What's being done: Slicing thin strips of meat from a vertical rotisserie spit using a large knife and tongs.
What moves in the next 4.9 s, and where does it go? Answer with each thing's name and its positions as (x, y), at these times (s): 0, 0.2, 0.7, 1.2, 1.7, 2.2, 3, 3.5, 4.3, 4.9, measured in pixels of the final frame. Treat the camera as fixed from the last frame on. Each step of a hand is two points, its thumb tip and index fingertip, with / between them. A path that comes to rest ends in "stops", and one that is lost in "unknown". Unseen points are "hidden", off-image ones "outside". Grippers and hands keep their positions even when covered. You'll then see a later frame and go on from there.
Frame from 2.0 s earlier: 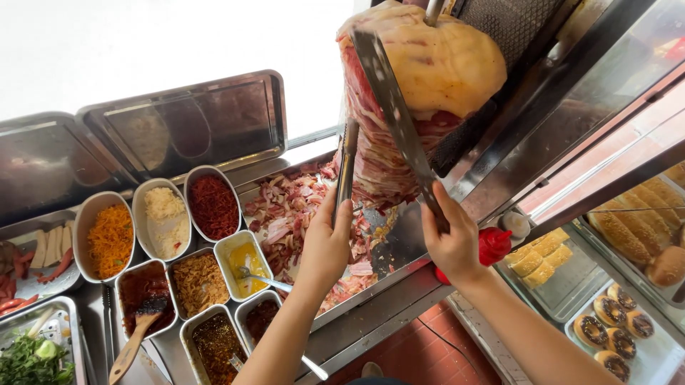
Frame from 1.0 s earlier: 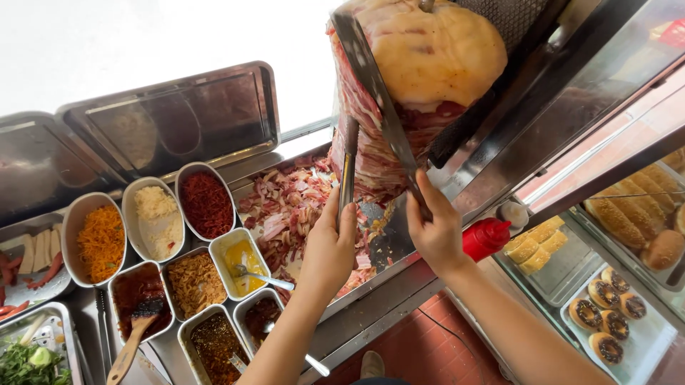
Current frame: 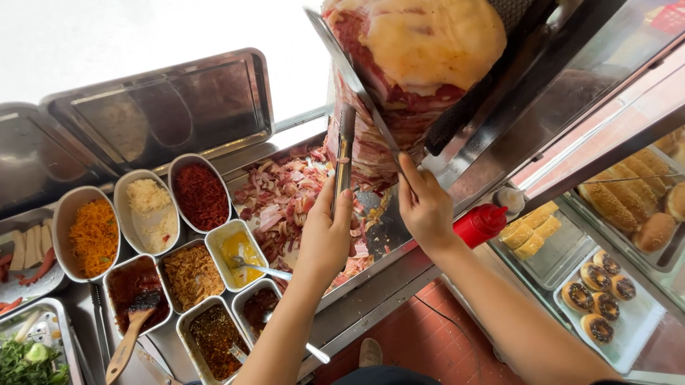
long knife with wooden handle: (366, 102) (389, 124) (384, 134) (391, 96) (386, 70) (375, 72) (383, 117) (387, 135) (358, 95) (377, 151)
metal tongs: (344, 157) (345, 157) (343, 168) (361, 185) (343, 179) (338, 173) (338, 152) (336, 151) (331, 157) (336, 166)
left hand: (345, 193)/(339, 175) (347, 193)/(340, 174) (346, 199)/(341, 180) (368, 217)/(359, 201) (347, 208)/(341, 194) (344, 204)/(337, 188) (344, 190)/(333, 167) (344, 190)/(333, 166) (336, 193)/(327, 173) (334, 194)/(333, 178)
right hand: (403, 174)/(401, 152) (422, 186)/(421, 166) (416, 191)/(416, 171) (426, 181)/(434, 156) (416, 148)/(424, 119) (411, 146)/(415, 121) (415, 188)/(417, 165) (419, 198)/(420, 178) (401, 168)/(396, 146) (410, 206)/(407, 186)

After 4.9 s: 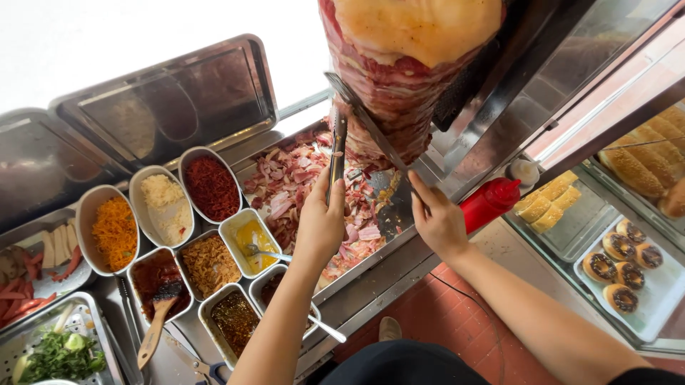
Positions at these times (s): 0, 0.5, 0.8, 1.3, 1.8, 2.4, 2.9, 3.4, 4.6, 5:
long knife with wooden handle: (378, 137) (383, 136) (357, 103) (359, 114) (363, 128) (379, 159) (379, 166) (375, 170) (348, 160) (364, 217)
metal tongs: (337, 155) (339, 166) (340, 167) (331, 175) (332, 186) (338, 185) (340, 189) (335, 192) (331, 194) (303, 216)
left hand: (336, 183)/(334, 167) (342, 194)/(340, 178) (345, 195)/(339, 181) (337, 201)/(331, 191) (334, 204)/(335, 203) (336, 205)/(336, 198) (340, 208)/(340, 200) (336, 210)/(336, 204) (332, 213)/(331, 208) (313, 239)/(295, 226)
right hand: (414, 192)/(410, 171) (421, 193)/(416, 174) (402, 166)/(394, 143) (397, 176)/(390, 151) (396, 188)/(390, 164) (415, 217)/(411, 193) (416, 224)/(413, 198) (408, 226)/(405, 201) (379, 212)/(372, 184) (393, 261)/(396, 236)

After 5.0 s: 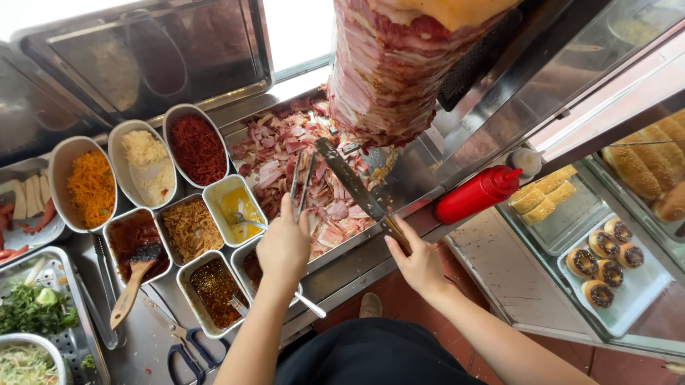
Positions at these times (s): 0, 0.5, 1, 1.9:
long knife with wooden handle: (362, 195) (335, 164) (338, 202) (325, 201)
metal tongs: (300, 188) (338, 216) (323, 214) (292, 209)
left hand: (307, 213)/(291, 198) (333, 248)/(325, 228) (306, 239)/(301, 217) (300, 224)/(293, 219)
right hand: (387, 242)/(393, 217) (361, 213)/(363, 195) (377, 235)/(367, 226) (369, 252)/(365, 231)

